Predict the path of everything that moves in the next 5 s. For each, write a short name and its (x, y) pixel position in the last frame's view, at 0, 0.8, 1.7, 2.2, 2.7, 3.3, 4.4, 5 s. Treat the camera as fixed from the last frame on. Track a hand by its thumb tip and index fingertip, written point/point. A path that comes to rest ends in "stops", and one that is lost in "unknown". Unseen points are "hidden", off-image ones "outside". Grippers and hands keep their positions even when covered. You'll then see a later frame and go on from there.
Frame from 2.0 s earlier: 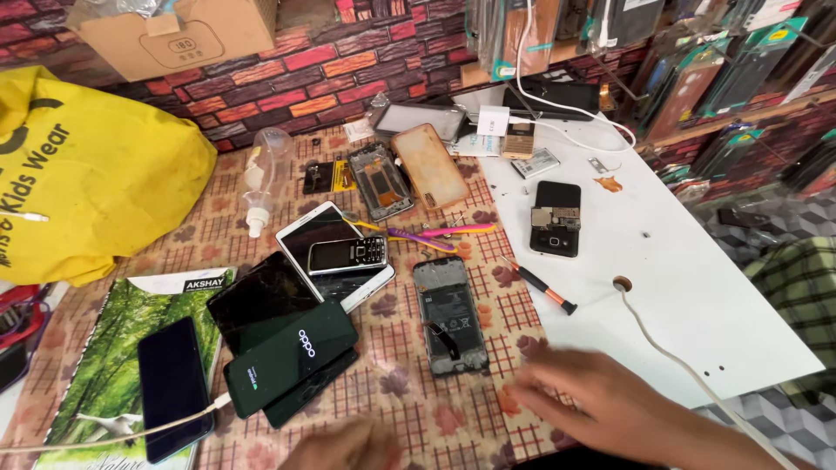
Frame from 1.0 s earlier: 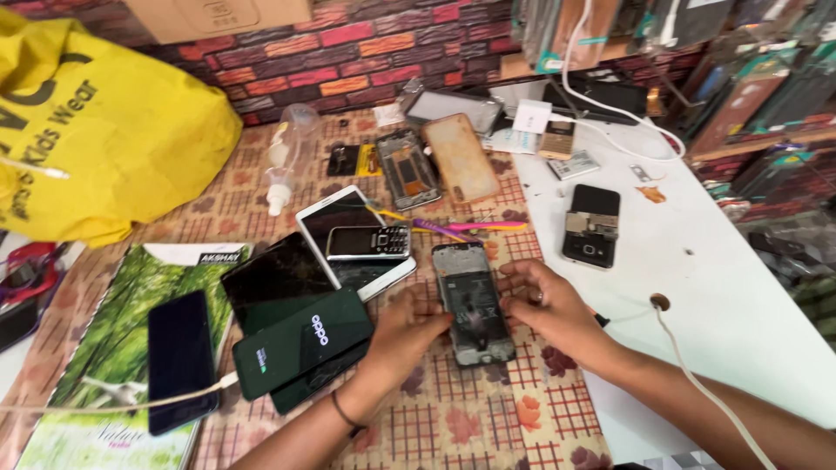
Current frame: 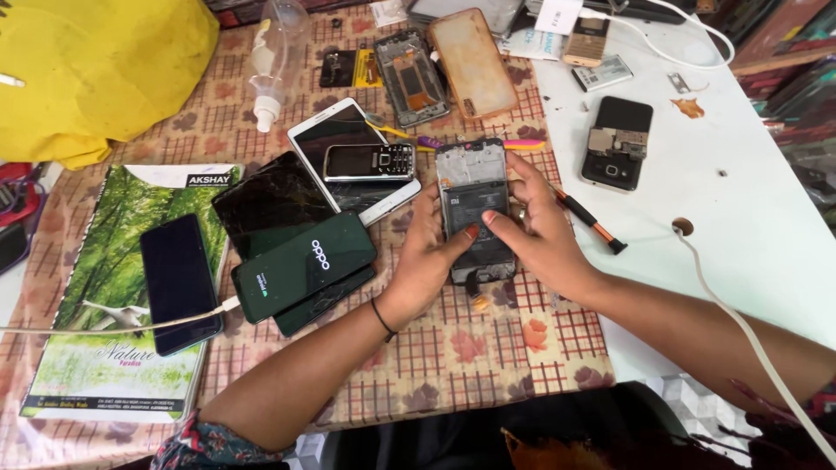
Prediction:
opened phone chassis with black battery: (477, 211) (480, 217) (463, 218) (461, 220) (452, 221) (456, 200) (493, 90) (426, 100)
left hand: (474, 234)/(455, 181) (479, 236)/(460, 182) (429, 193)/(440, 192) (427, 197)/(441, 187) (430, 209)/(431, 181) (403, 186)/(443, 169) (443, 223)/(425, 202) (448, 221)/(437, 203)
right hand: (490, 218)/(506, 155) (504, 189)/(498, 199) (473, 241)/(472, 183) (471, 241)/(479, 179) (487, 262)/(466, 225) (480, 269)/(485, 176) (490, 99)/(525, 69) (438, 98)/(445, 80)

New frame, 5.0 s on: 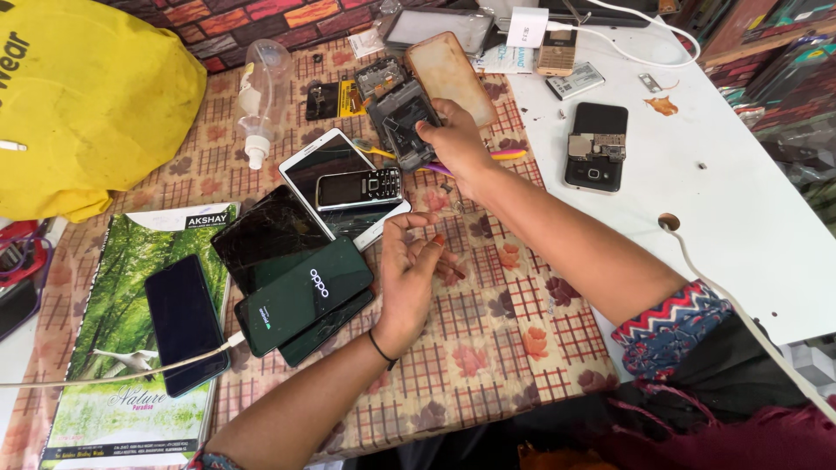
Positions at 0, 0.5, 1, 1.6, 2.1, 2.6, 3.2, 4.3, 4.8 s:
opened phone chassis with black battery: (406, 125) (409, 120) (415, 129) (415, 129) (415, 129) (415, 129) (415, 129) (411, 98) (479, 71)
left hand: (437, 241)/(425, 224) (431, 240)/(428, 223) (429, 245)/(424, 223) (425, 237)/(430, 226) (435, 242)/(432, 228) (464, 251)/(462, 234) (521, 181)/(526, 171) (423, 104)/(379, 115) (489, 108)/(443, 65)
right hand: (417, 123)/(423, 105) (416, 156)/(412, 111) (458, 277)/(437, 266) (476, 268)/(454, 242) (478, 265)/(458, 249) (465, 348)/(458, 344) (468, 346)/(457, 340) stops

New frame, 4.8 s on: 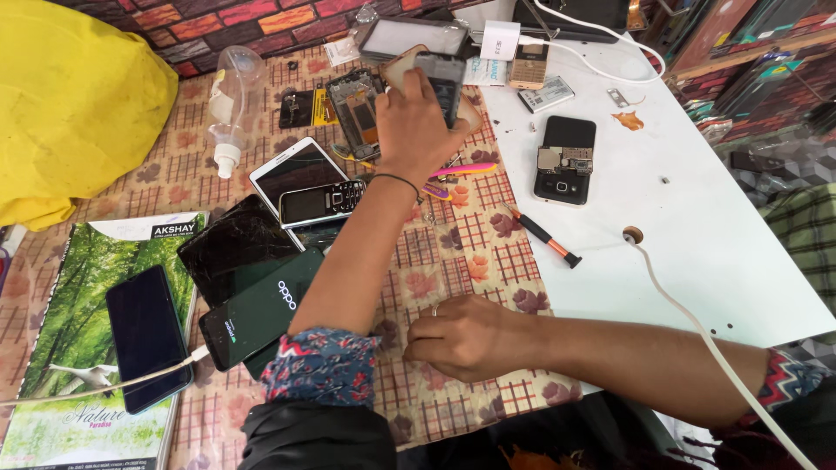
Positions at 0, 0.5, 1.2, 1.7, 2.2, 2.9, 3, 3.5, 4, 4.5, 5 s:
opened phone chassis with black battery: (440, 89) (431, 127) stops
gray phone frame with orange flex cable: (358, 112) (372, 99) (325, 81) (406, 206) (384, 200) (400, 199) (399, 199) (393, 215) (385, 240) (398, 204) (408, 193)
small yellow and silver sticker: hidden hidden (328, 45) (414, 152) (389, 155) (405, 160) (405, 163) (392, 181) (392, 206) (392, 229) (392, 252)
left hand: (460, 121)/(416, 78) (355, 100)/(341, 90) (300, 83)/(300, 81) (374, 208)/(382, 198) (371, 214)/(371, 198) (388, 231)/(376, 205) (390, 230)/(382, 202) (367, 212)/(362, 191) (356, 209)/(354, 187) (302, 205)/(289, 208) (376, 249)/(391, 228)
right hand: (430, 357)/(416, 353) (433, 359)/(418, 353) (431, 359)/(418, 354) (472, 225)/(452, 215) (459, 232)/(442, 213) (454, 236)/(442, 218) (458, 234)/(446, 219) (458, 238)/(449, 218) (452, 250)/(441, 229) (467, 227)/(456, 211) (471, 221)/(461, 208)

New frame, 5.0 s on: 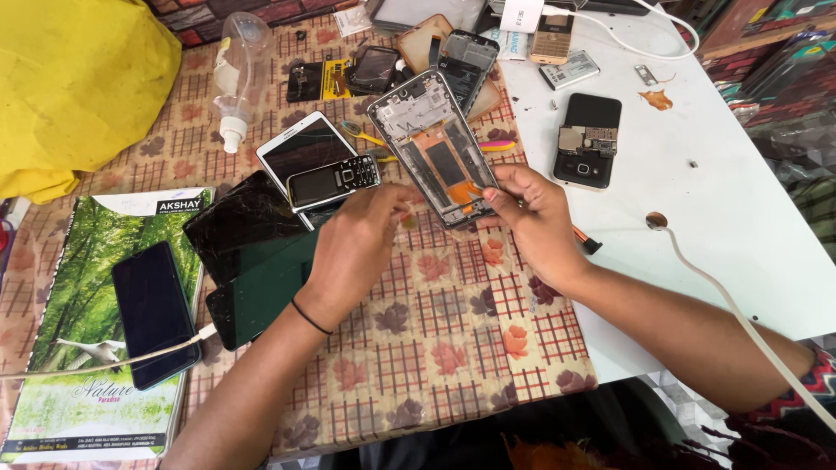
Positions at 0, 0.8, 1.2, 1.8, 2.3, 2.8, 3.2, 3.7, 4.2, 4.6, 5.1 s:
gray phone frame with orange flex cable: (436, 149) (416, 182) (437, 171) (436, 179) (456, 184) (472, 143) (470, 146) (452, 210) (445, 251) (451, 253) (451, 253)
small yellow and silver sticker: (409, 222) (426, 238) (426, 238) (426, 238) (426, 238) (431, 240) (428, 241) (411, 220) (390, 193) (410, 215) (445, 193)
left hand: (392, 220)/(407, 198) (305, 160)/(369, 146) (340, 167)/(370, 137) (339, 168)/(370, 137) (314, 166)/(384, 154) (439, 263)/(430, 221) (426, 255)/(433, 219) (366, 186)/(343, 157) (396, 206)/(390, 172) (394, 202)/(393, 189) (431, 222)/(423, 192)
right hand: (489, 192)/(479, 179) (497, 193)/(476, 174) (490, 194)/(526, 135) (492, 201)/(537, 119) (510, 176)/(512, 162) (532, 152)/(518, 153) (530, 151)/(515, 152) (499, 176)/(487, 189) (487, 218)/(533, 236) (463, 231)/(469, 225) (470, 181)/(455, 171)

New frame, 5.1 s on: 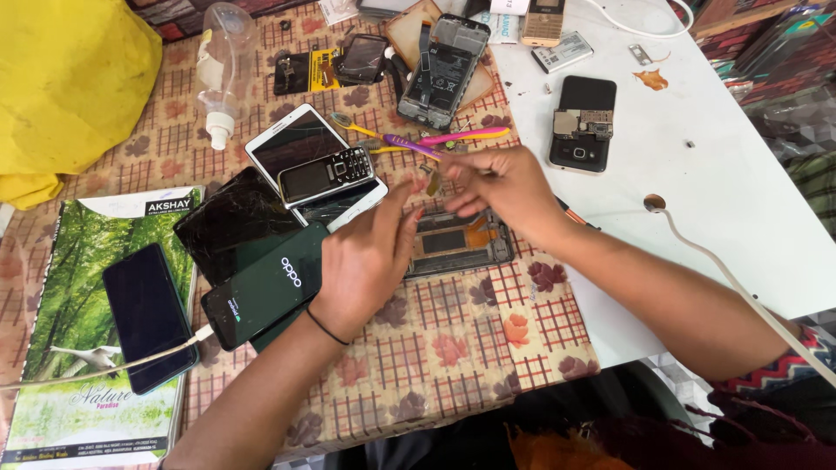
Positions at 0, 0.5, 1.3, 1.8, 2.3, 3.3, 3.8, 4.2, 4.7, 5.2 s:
phone circuit board: (583, 124) (583, 124) (583, 124) (596, 121) (592, 122) (444, 207) (444, 230) (439, 229) (440, 234) (449, 226)
black and orange screwdriver: (570, 211) (570, 211) (553, 216) (581, 227) (578, 226) (547, 189) stops
left hand: (419, 213)/(410, 183) (444, 284)/(436, 203) (477, 242)/(480, 214) (562, 142)/(578, 103) (572, 143)/(577, 98) (406, 193)/(430, 202) (406, 207)/(435, 217) (423, 230)/(430, 228) (424, 232)/(434, 229) (435, 261)/(423, 203)
right hand: (458, 170)/(442, 160) (560, 122)/(543, 104) (573, 262)/(564, 241) (600, 275)/(567, 236) (598, 282)/(566, 240) (530, 248)/(538, 200) (469, 226)/(448, 185) (468, 223)/(455, 199) (469, 229)/(454, 208) (477, 216)/(462, 197)

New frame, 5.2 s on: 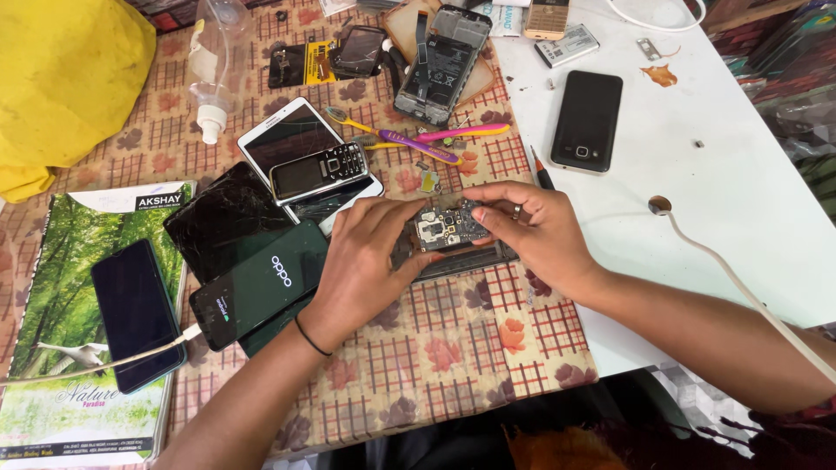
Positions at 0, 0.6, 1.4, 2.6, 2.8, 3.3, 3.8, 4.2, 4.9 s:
soldering iron with white cord: (751, 299) (751, 299) (751, 299) (751, 299) (775, 311) (807, 241) (719, 179) (741, 136) (643, 79)
left hand: (436, 260)/(423, 200) (431, 267)/(420, 216) (435, 259)/(426, 202) (445, 258)/(435, 208) (445, 257)/(435, 206) (447, 263)/(435, 214) (446, 262)/(432, 214) (446, 262)/(432, 215) (442, 265)/(429, 223)
right hand: (479, 215)/(464, 195) (470, 255)/(454, 210) (467, 252)/(478, 163) (677, 274)/(696, 265) (660, 237)/(689, 200) (713, 169)/(708, 170) outside outside outside/(823, 20)

